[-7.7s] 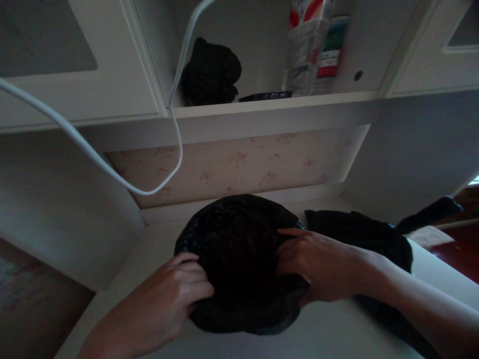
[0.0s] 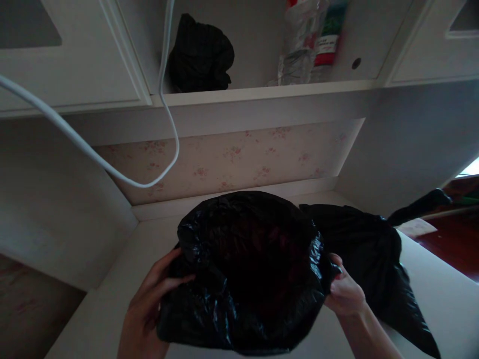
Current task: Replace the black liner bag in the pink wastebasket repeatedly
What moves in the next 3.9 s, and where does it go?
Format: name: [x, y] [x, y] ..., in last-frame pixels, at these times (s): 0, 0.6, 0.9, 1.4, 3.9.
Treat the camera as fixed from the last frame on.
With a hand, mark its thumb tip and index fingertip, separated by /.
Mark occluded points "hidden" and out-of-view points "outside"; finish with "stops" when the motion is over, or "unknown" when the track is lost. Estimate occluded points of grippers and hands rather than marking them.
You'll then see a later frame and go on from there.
empty black liner bag: [245, 271] [237, 249] [236, 236] [227, 232] [149, 267]
left hand: [181, 289]/[193, 281] [213, 306]/[230, 298] [216, 266]/[219, 256] [175, 254]/[174, 247] unknown
right hand: [325, 284]/[320, 263] [305, 256]/[302, 255] [309, 212]/[302, 215] [286, 201]/[287, 179] [335, 234]/[332, 233]

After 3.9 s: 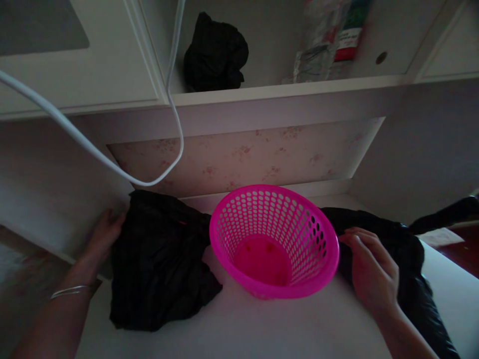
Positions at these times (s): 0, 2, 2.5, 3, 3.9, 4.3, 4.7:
empty black liner bag: [161, 261] [146, 269] [146, 256] stops
black liner bag containing trash: [400, 261] hidden hidden [282, 196] [262, 265] [267, 252] [278, 246]
pink plastic wastebasket: [271, 242] [271, 242] [271, 242] [264, 260] [252, 258] stops

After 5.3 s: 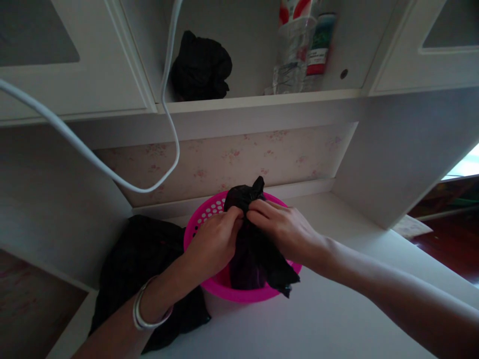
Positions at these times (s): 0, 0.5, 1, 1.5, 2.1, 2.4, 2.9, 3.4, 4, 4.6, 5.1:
black liner bag containing trash: [251, 244] [251, 241] [253, 243] [261, 241] [253, 237] [251, 234] [248, 228] [250, 233] [247, 242] [245, 249] [259, 284]
left hand: [239, 220]/[242, 225] [238, 232]/[244, 232] [247, 232]/[245, 230] [243, 234]/[258, 233] [233, 227]/[240, 227] [235, 224]/[240, 225] [215, 215]/[217, 220] [221, 228]/[220, 232] [233, 233]/[233, 237] [214, 219]/[215, 212] [176, 220]/[180, 214]
right hand: [258, 225]/[248, 225] [260, 230]/[250, 228] [277, 271]/[267, 280] [278, 217]/[273, 215] [256, 223]/[259, 212] [251, 234]/[255, 237] [263, 242]/[261, 240] [267, 235]/[265, 236] [265, 240]/[253, 243] [272, 248]/[270, 246] [342, 249]/[327, 251]

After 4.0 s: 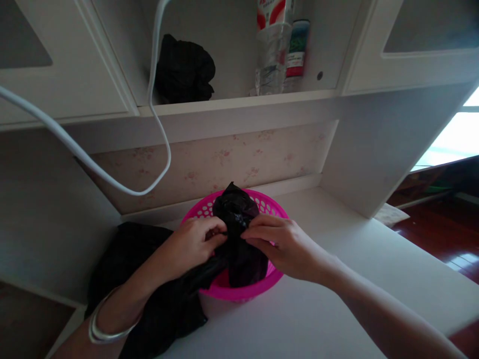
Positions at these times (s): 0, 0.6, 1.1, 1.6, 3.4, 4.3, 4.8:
black liner bag containing trash: [238, 239] [236, 246] [250, 279] [246, 282] [233, 244] [243, 260] [241, 261]
pink plastic wastebasket: [237, 251] [237, 251] [237, 251] [237, 251] [237, 251] [249, 256] [249, 257]
left hand: [224, 232]/[225, 236] [204, 220]/[205, 213] [166, 223]/[170, 217] [170, 244]/[170, 236] [194, 234]/[192, 229] [201, 203]/[202, 206] unknown
right hand: [254, 237]/[243, 241] [261, 243]/[259, 242] [322, 238]/[310, 241] [229, 226]/[228, 229] [270, 197]/[274, 209] unknown

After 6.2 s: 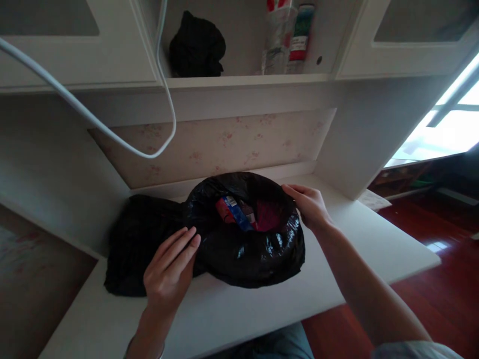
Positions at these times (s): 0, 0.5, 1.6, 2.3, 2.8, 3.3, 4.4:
black liner bag containing trash: [244, 229] [236, 227] [236, 224] [235, 229] [236, 230] [234, 228] [238, 220]
left hand: [193, 246]/[203, 239] [176, 241]/[183, 235] [211, 258]/[224, 252] [220, 260]/[204, 245] unknown
right hand: [280, 186]/[278, 188] [286, 198]/[281, 196] [259, 169]/[261, 178] [268, 226]/[266, 229] [282, 230]/[277, 228] [278, 245]/[273, 251] [276, 173]/[276, 172]

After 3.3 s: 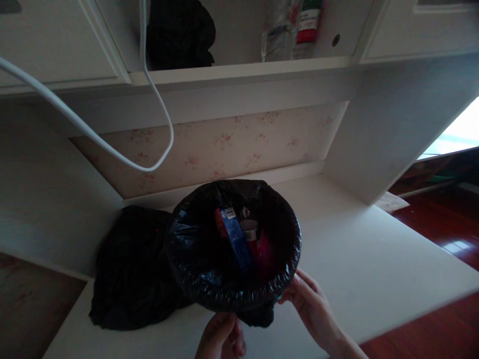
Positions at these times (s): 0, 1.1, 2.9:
left hand: [233, 316]/[236, 329] [153, 239]/[162, 241] unknown
right hand: [288, 275]/[281, 280] [283, 186]/[282, 183] [282, 258]/[281, 262]

